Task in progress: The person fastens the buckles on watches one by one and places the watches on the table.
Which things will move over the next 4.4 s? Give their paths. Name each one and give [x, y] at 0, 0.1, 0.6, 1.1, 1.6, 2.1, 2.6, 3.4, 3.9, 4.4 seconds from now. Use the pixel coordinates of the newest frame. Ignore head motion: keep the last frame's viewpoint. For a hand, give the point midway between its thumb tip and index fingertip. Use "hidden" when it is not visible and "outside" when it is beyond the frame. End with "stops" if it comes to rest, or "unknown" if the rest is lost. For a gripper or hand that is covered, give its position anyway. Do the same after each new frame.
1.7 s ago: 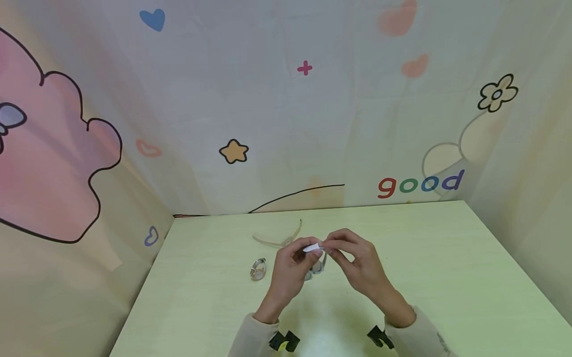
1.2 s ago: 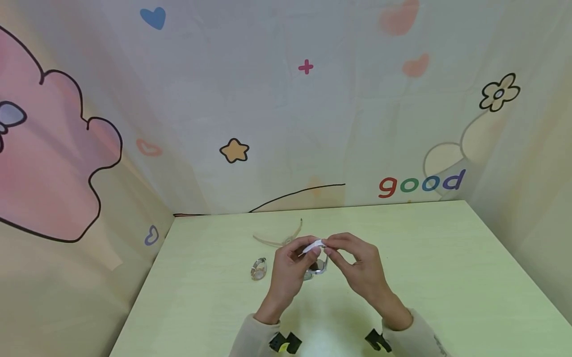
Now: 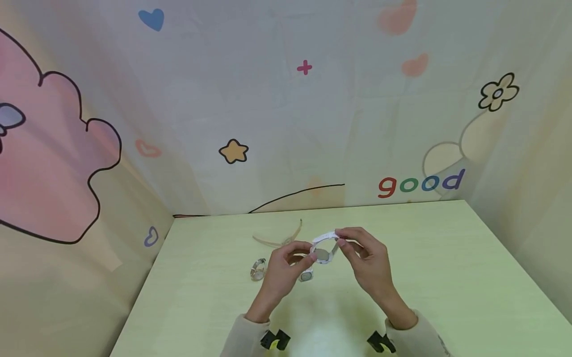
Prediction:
white strap watch: [324, 248] [324, 247] [319, 251] [316, 254] [315, 254] [315, 256] [318, 256] [322, 254] [323, 251] [328, 242]
left hand: [317, 247] [316, 246] [312, 244] [315, 246] [314, 244] [315, 245] [317, 247] [317, 245] [316, 240] [322, 233]
right hand: [336, 235] [335, 234] [323, 240] [321, 244] [322, 247] [322, 246] [324, 248] [329, 242] [331, 240] [336, 230]

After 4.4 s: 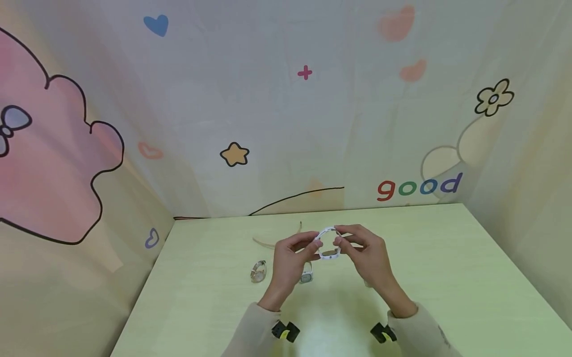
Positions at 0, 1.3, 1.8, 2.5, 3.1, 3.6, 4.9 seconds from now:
white strap watch: [328, 243] [337, 230] [341, 234] [345, 243] stops
left hand: [322, 235] [332, 222] [336, 225] [339, 235] [338, 239] [338, 228] [298, 222]
right hand: [335, 231] [345, 219] [349, 223] [351, 232] [351, 235] [353, 232] [329, 220]

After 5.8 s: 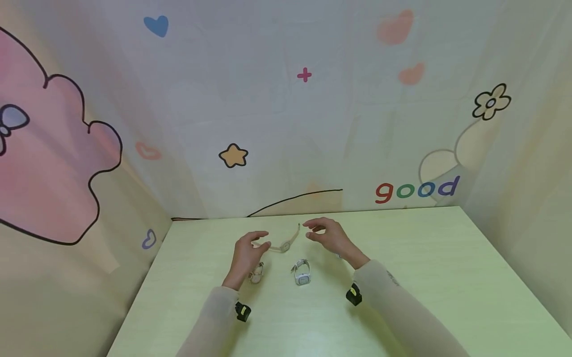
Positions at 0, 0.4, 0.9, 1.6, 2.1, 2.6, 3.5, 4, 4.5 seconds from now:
beige strap watch: [285, 246] [285, 246] [285, 246] [284, 245] [284, 245] [284, 241] [286, 237] [289, 236] [293, 234]
left hand: [274, 234] [273, 237] [272, 238] [268, 242] [267, 243] [265, 239] [263, 228] [263, 224] [268, 220]
right hand: [307, 227] [301, 229] [297, 233] [296, 233] [299, 234] [300, 234] [302, 222] [310, 211] [313, 213]

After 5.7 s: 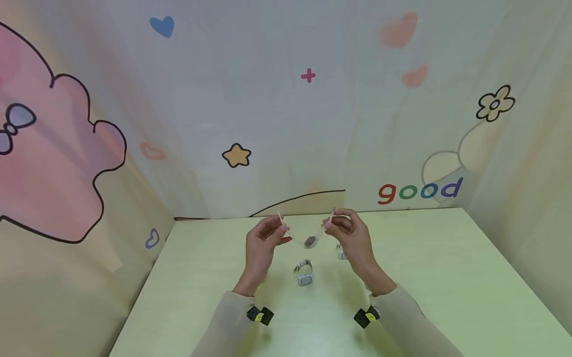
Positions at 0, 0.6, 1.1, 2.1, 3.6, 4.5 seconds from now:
beige strap watch: [310, 241] [316, 251] [318, 255] [315, 257] stops
left hand: [289, 220] [301, 225] [310, 230] [317, 234] [320, 239] [319, 238]
right hand: [329, 217] [331, 221] [330, 227] [325, 234] [325, 238] [324, 242]

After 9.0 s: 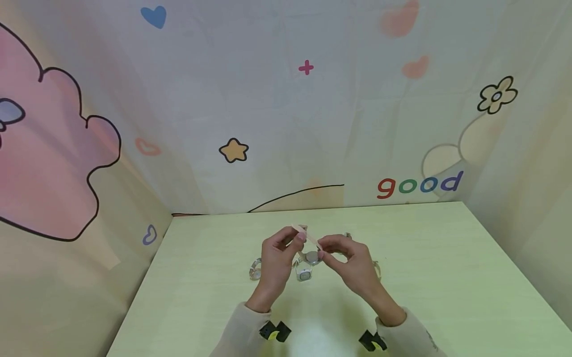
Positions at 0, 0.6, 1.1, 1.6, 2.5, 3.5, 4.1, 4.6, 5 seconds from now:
left hand: [309, 229] [316, 237] [317, 239] [316, 237] [320, 240] stops
right hand: [319, 244] [322, 242] [320, 242] [322, 238] [323, 235] [324, 232] [329, 231] [327, 233] [327, 235]

